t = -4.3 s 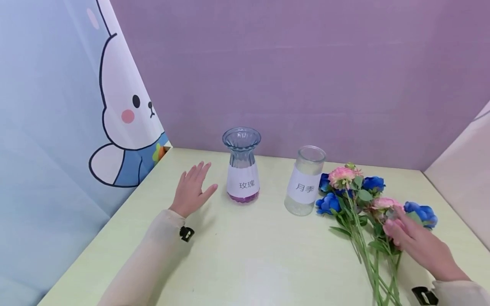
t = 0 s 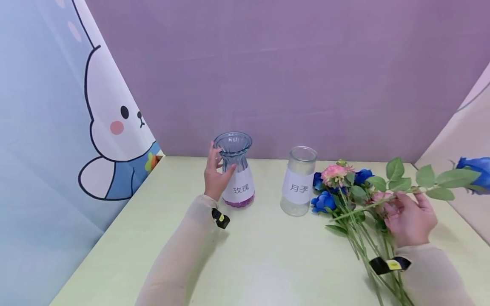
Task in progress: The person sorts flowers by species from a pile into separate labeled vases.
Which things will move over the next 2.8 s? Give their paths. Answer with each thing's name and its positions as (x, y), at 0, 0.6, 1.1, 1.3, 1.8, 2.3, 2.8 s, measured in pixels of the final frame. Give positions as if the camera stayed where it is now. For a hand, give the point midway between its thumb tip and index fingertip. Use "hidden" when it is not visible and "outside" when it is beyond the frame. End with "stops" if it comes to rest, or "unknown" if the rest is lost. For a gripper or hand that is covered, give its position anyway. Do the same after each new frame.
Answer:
blue rose with leafy stem: (426, 184) (385, 187) (369, 187) (366, 181) (360, 161) (351, 134) (346, 102)
right hand: (402, 188) (364, 187) (349, 187) (343, 179) (337, 161) (329, 134) (322, 108)

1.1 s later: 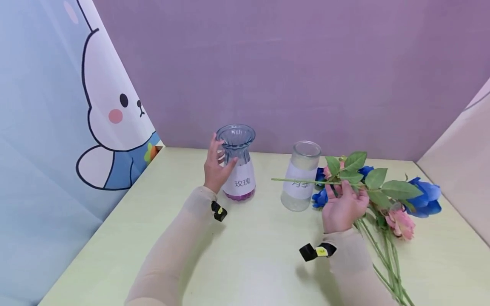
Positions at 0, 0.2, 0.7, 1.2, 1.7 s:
blue rose with leafy stem: (373, 184) (370, 178) (365, 158) (357, 130) (355, 96)
right hand: (352, 184) (347, 176) (342, 157) (335, 129) (329, 102)

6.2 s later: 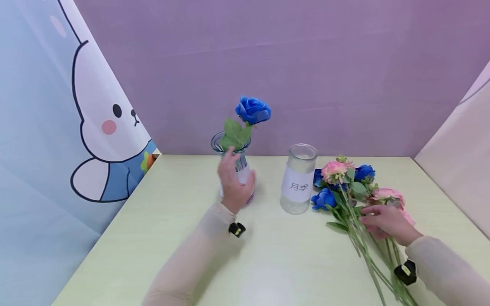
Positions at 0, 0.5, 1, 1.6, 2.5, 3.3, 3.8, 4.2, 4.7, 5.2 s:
pink Chinese rose stem: (342, 192) (342, 192) (343, 193) (347, 188) (375, 167) (420, 184) (413, 169) (420, 162) (430, 134) (405, 107)
left hand: (243, 162) (291, 160) (299, 165) stops
right hand: (358, 217) (354, 220) (354, 226) (350, 219) (356, 190) (374, 186) (377, 172) (379, 162) (384, 140) (358, 128)

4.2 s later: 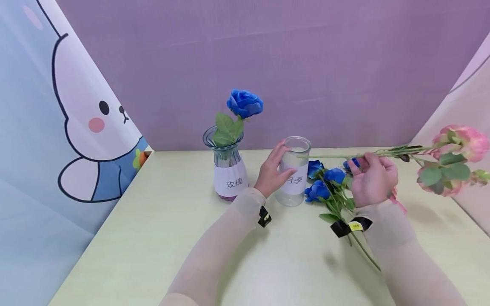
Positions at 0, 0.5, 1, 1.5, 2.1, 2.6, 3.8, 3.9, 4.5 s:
pink Chinese rose stem: (412, 153) (422, 124) (397, 97) (370, 90) (352, 91) (342, 93) (319, 105) (317, 108) (320, 122)
right hand: (372, 154) (377, 132) (351, 119) (328, 121) (317, 127) (312, 129) (298, 138) (297, 140) (303, 144)

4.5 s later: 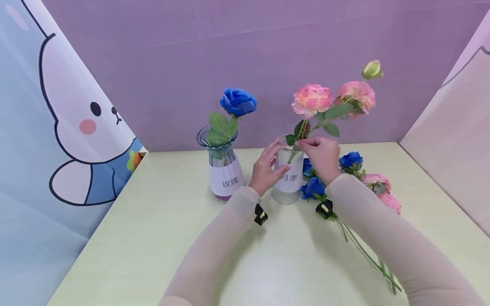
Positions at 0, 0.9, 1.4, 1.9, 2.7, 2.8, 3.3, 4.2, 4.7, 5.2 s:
pink Chinese rose stem: (382, 195) (382, 195) (382, 195) (382, 195) (382, 195) (379, 208) (382, 203) (416, 184) (408, 184) (407, 182)
right hand: (298, 142) (352, 170) (386, 201) (396, 225) (379, 229) (378, 230) (378, 222) (379, 189) (369, 183) (361, 173)

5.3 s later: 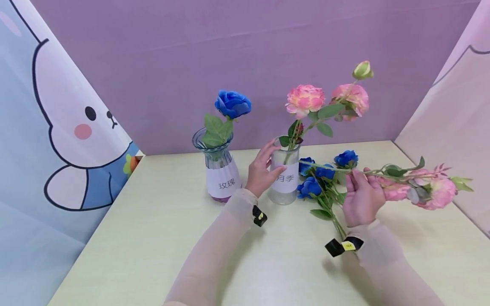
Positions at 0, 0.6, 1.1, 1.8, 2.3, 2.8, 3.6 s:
pink Chinese rose stem: (395, 178) (404, 154) (396, 137) (355, 103) (337, 106) (320, 115) (310, 138)
right hand: (358, 169) (365, 147) (345, 134) (317, 124) (304, 128) (297, 137) (299, 161)

